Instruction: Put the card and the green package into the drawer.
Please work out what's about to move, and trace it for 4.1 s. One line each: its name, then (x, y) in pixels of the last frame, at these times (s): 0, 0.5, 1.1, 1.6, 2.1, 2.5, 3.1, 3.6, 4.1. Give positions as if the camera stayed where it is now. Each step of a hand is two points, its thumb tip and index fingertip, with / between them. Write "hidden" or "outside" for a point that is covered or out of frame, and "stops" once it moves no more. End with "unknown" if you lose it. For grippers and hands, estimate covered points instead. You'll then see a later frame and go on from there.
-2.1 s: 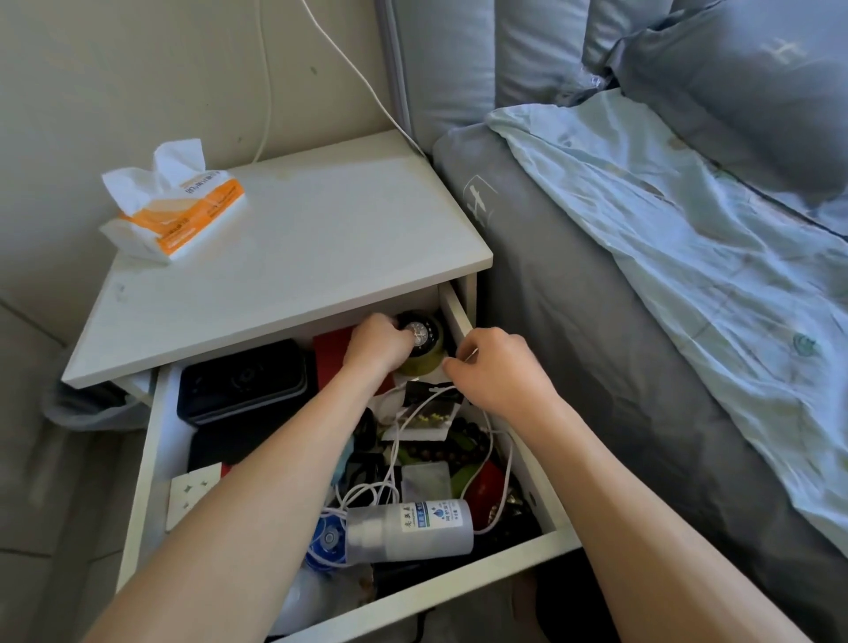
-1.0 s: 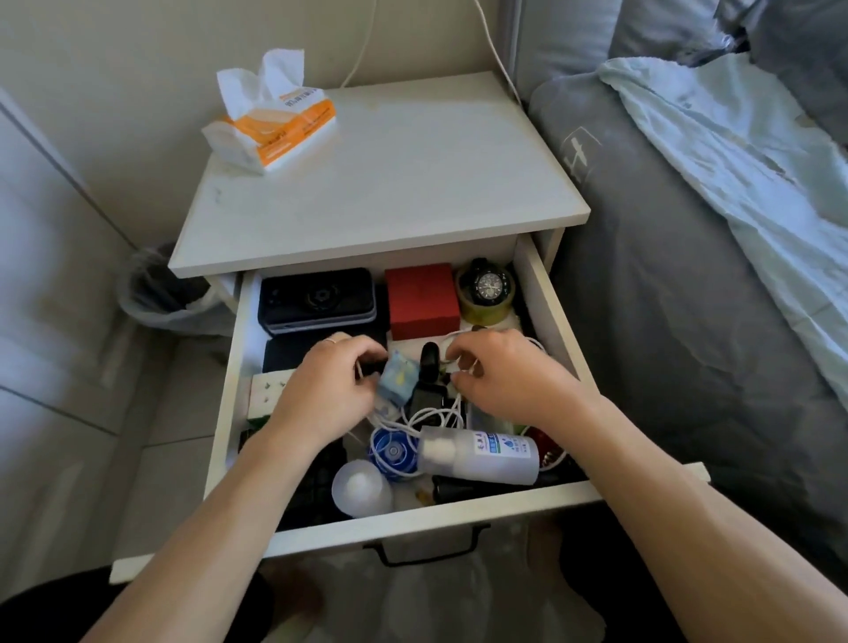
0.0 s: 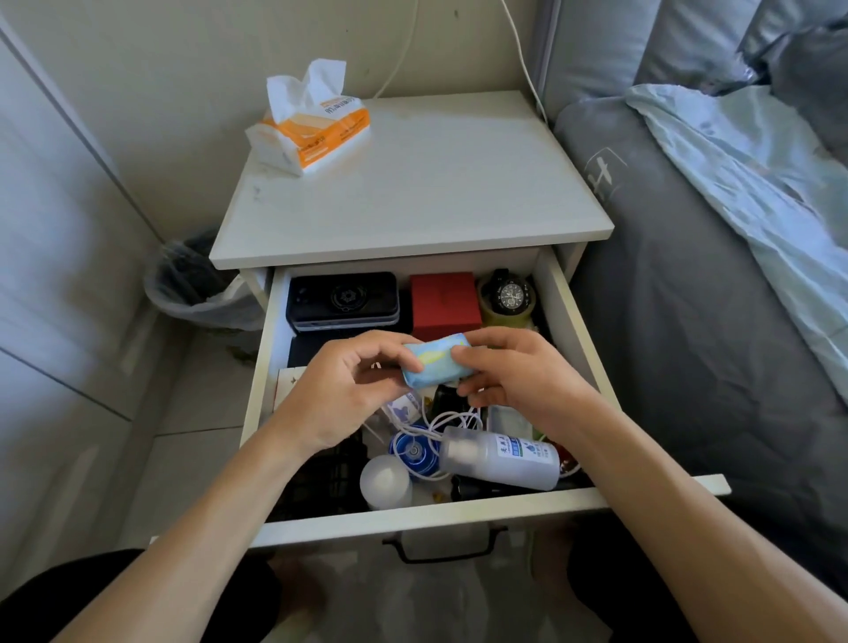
light blue tissue packet: (436, 361) (350, 336) (324, 351) stops
small black earbud case: (446, 362) (446, 362) (446, 362) (446, 362) (446, 362) (439, 356) (388, 320) (386, 333) (373, 341)
left hand: (405, 387)/(424, 366) (338, 329)/(338, 318) (292, 327)/(298, 315) (296, 371)/(317, 362) (352, 356)/(377, 339) (376, 348)/(387, 336) (328, 333)/(335, 324) (335, 339)/(338, 324) (318, 365)/(328, 353)
right hand: (450, 347)/(451, 345) (376, 327)/(381, 333) (348, 337)/(358, 339) (361, 349)/(355, 339) (445, 359)/(443, 343) (430, 374)/(444, 343) (380, 326)/(379, 306) (378, 329)/(377, 313) (368, 346)/(372, 317)

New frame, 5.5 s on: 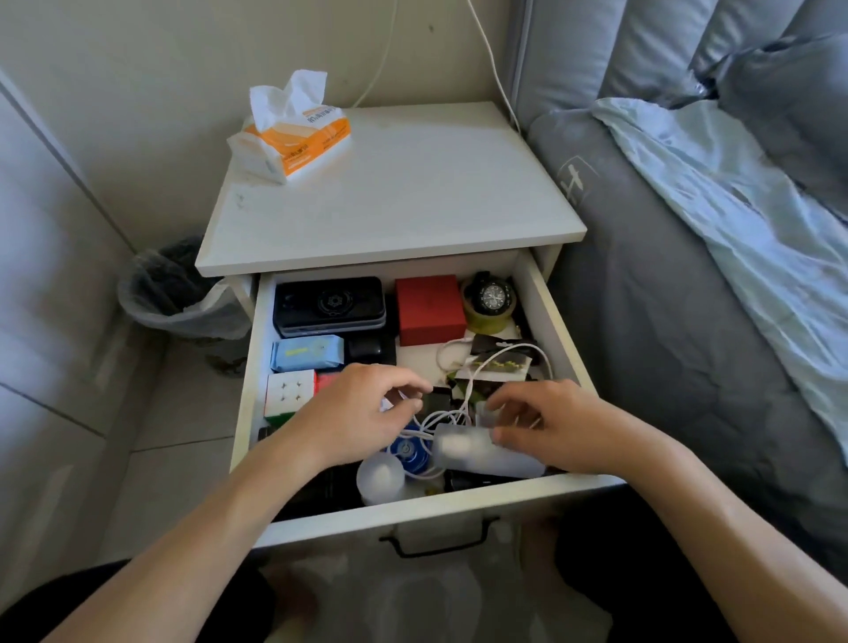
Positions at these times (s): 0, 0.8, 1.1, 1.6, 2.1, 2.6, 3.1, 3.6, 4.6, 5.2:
translucent spray bottle with label: (486, 451) (486, 451) (486, 451) (486, 451) (486, 451) (482, 446) (516, 392) (525, 407) (538, 376) (538, 376)
black and white plastic pouch: (496, 361) (515, 357) (474, 340) (455, 333) (493, 384) (487, 381) (494, 365) (493, 358) (513, 341) (513, 341)
white charging cable: (439, 423) (439, 423) (444, 414) (457, 417) (457, 417) (457, 417) (444, 417) (429, 410) (430, 418) (443, 442)
white bottle with round translucent cap: (380, 477) (380, 477) (380, 477) (380, 477) (380, 477) (402, 484) (407, 472) stops
left hand: (420, 396)/(437, 385) (502, 373)/(506, 348) (468, 333)/(481, 336) (434, 330)/(440, 355) (457, 383)/(487, 377) (445, 477)/(439, 444) (403, 424)/(420, 406) (439, 408)/(436, 388) (445, 443)/(438, 397) (444, 425)/(446, 402)
right hand: (488, 437)/(480, 415) (555, 371)/(532, 355) (545, 360)/(534, 346) (505, 383)/(498, 362) (527, 371)/(494, 358) (477, 468)/(458, 408) (511, 402)/(492, 346) (505, 388)/(489, 341) (474, 421)/(447, 412) (510, 394)/(475, 372)

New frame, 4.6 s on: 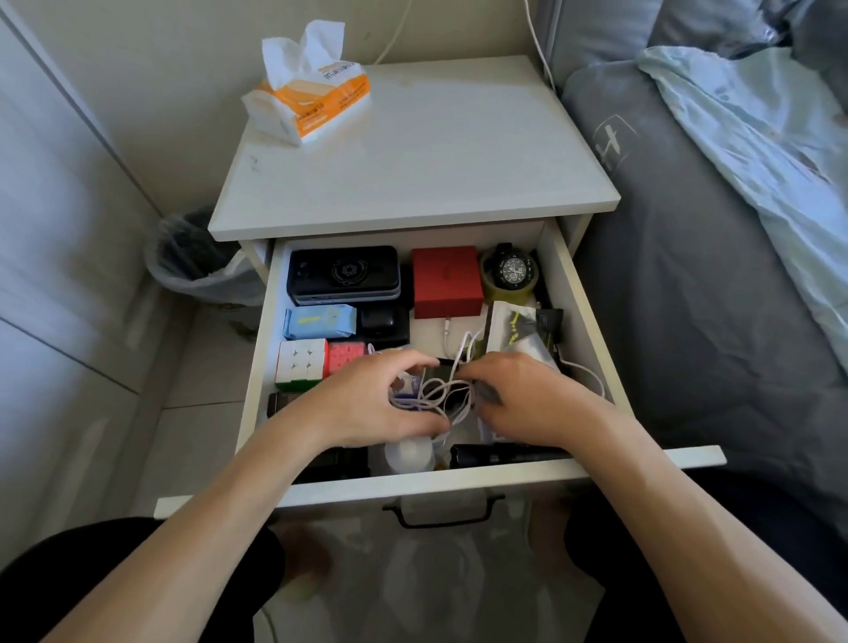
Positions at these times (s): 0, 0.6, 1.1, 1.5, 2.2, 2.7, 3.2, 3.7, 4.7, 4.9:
small dark glass bottle: (445, 374) (462, 379) (400, 301) (389, 291) (426, 319) (424, 321) (429, 324) (424, 329) stops
small purple plastic box: (404, 388) (404, 388) (404, 388) (404, 388) (404, 388) (404, 388) (404, 388) (404, 388) (394, 351) (401, 370)
white charging cable: (437, 394) (453, 417) stops
left hand: (450, 420)/(447, 373) (454, 401)/(458, 378) (421, 303)/(403, 290) (409, 291)/(391, 271) (452, 319)/(411, 305) (441, 337)/(426, 298) (443, 325)/(426, 295) (419, 339)/(423, 326) (410, 366)/(415, 315) (412, 380)/(409, 342)
right hand: (483, 399)/(457, 388) (523, 373)/(488, 349) (472, 333)/(459, 324) (428, 367)/(416, 346) (439, 387)/(442, 381) (455, 369)/(456, 350) (463, 365)/(462, 353) (468, 354)/(453, 343) (445, 359)/(432, 361) (456, 365)/(441, 360)

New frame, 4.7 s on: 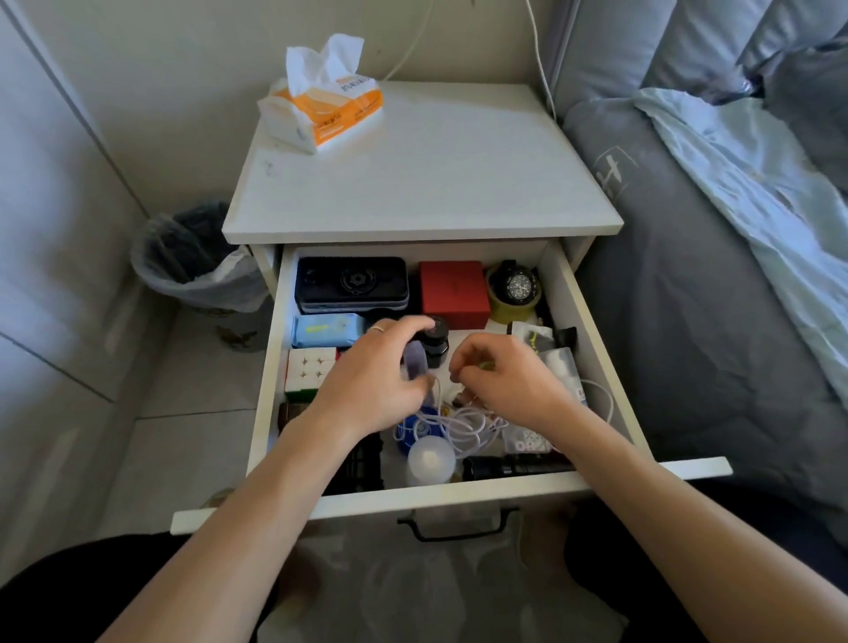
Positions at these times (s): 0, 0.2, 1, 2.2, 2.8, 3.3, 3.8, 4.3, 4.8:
black and white plastic pouch: (534, 338) (534, 338) (534, 338) (534, 338) hidden hidden hidden (525, 362) (533, 406)
small purple plastic box: (416, 361) (417, 380) (462, 346) (474, 331) (522, 315) (524, 330) (517, 327) (485, 314) (472, 319)
clear plastic dice box: (526, 436) (526, 436) (526, 436) (520, 418) (530, 353) (518, 348) (505, 344) (464, 313) (450, 316)
left hand: (429, 375)/(434, 325) (427, 390)/(423, 352) (463, 356)/(456, 343) (475, 344)/(451, 336) (502, 342)/(518, 307) (510, 366)/(512, 326) (521, 360)/(490, 326) (477, 316)/(450, 307) (466, 326)/(441, 311)
right hand: (463, 370)/(452, 371) (473, 376)/(458, 370) (550, 371)/(542, 356) (523, 426)/(517, 383) (544, 335)/(536, 336) (544, 326)/(531, 328) (536, 327)/(518, 343) (505, 358)/(499, 327) (510, 362)/(511, 349)

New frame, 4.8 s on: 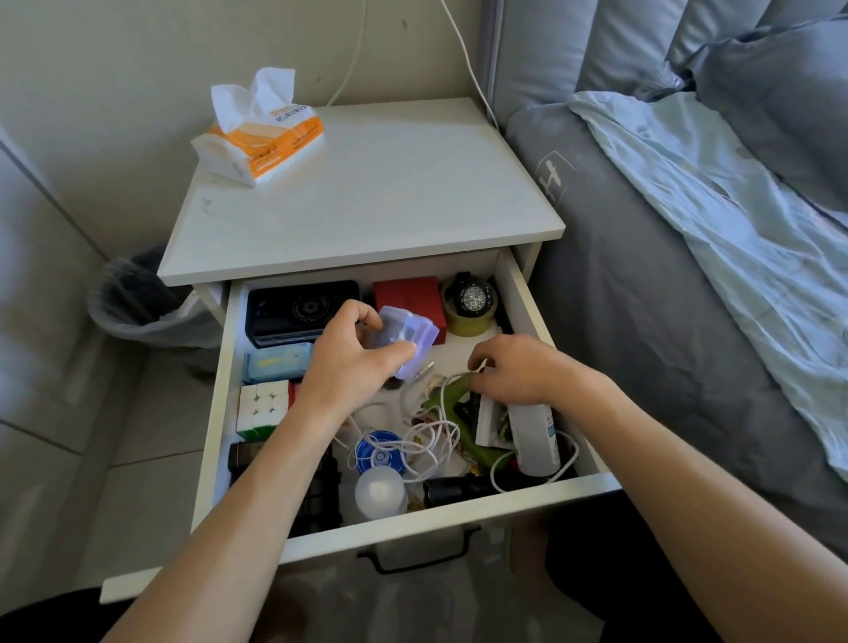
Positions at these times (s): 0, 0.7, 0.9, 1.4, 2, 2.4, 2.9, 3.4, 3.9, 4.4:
translucent spray bottle with label: (533, 431) (530, 430) (529, 428) (525, 422) (338, 428) (358, 473) stops
black and white plastic pouch: (492, 419) (493, 405) (493, 399) (490, 415) (492, 414) (493, 413) (503, 404) (504, 388) (439, 385) (311, 394)
small purple plastic box: (408, 341) (394, 397) (394, 396) stops
clear plastic dice box: (392, 338) (388, 404) stops
green wipes package: (464, 418) (464, 418) (464, 418) (464, 418) (464, 418) (464, 418) (476, 423) (458, 397) (440, 395) (335, 416)
white charging cable: (427, 443) (427, 443) (427, 443) (427, 443) (427, 443) (431, 441) (434, 436) (434, 436) (396, 415) (374, 447)
left hand: (409, 346)/(383, 334) (384, 414)/(384, 385) (416, 375)/(412, 357) (520, 402)/(523, 358) (352, 368)/(364, 364) (403, 377)/(406, 362) (476, 406)/(450, 382) (452, 378)/(454, 362) (413, 361)/(413, 324) (293, 393)/(305, 359)
right hand: (465, 377)/(467, 362) (479, 389)/(485, 349) (491, 396)/(498, 343) (513, 410)/(517, 334) (444, 407)/(432, 379) (482, 381)/(464, 354) (506, 395)/(496, 367) (513, 370)/(509, 356) (466, 328)/(472, 331) (392, 430)/(394, 434)

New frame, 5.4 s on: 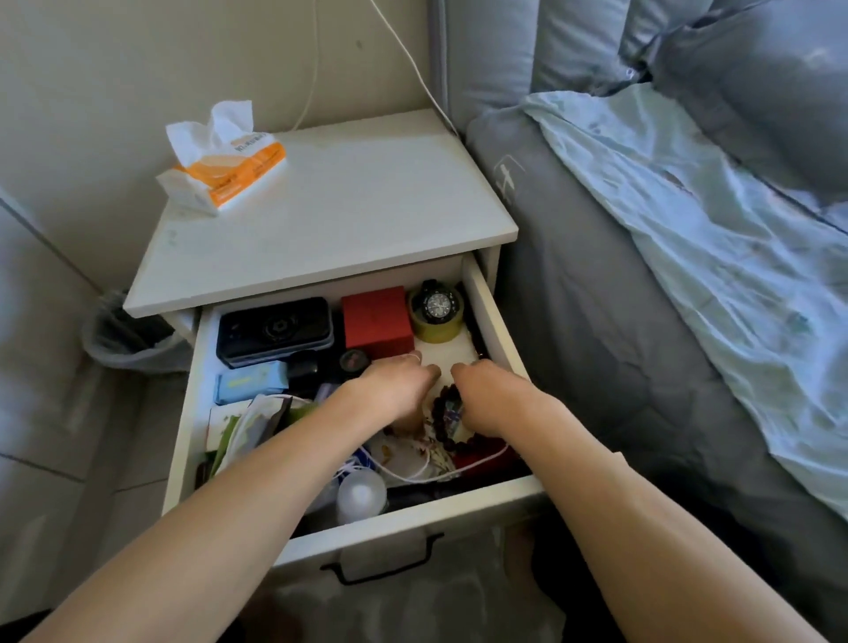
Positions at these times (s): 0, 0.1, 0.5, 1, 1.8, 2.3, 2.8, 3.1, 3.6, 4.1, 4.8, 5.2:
dark wooden bead bracelet: (457, 418) (460, 417) (445, 357) (389, 310) (373, 302) stops
stack of cartoon cards: (437, 412) (437, 412) (437, 412) (437, 412) (437, 412) (446, 413) (433, 366) (427, 372) (403, 339) (395, 348) (375, 345) (375, 360)
left hand: (418, 422)/(431, 382) (423, 419)/(438, 375) (434, 366)/(431, 358) (378, 306)/(379, 302) (410, 340)/(413, 322) (422, 433)/(426, 378) (436, 367)/(436, 344) (399, 337)/(397, 324) (374, 335)/(391, 332) (372, 331)/(390, 335) (359, 333)/(363, 335) (366, 342)/(367, 341)
right hand: (469, 402)/(462, 382) (472, 392)/(465, 375) (450, 347)/(442, 343) (415, 323)/(417, 312) (471, 363)/(459, 351) (480, 391)/(462, 370) (446, 385)/(449, 357) (442, 383)/(443, 376) (421, 348)/(430, 331) (414, 357)/(420, 348) (470, 433)/(463, 407) (480, 438)/(479, 427)

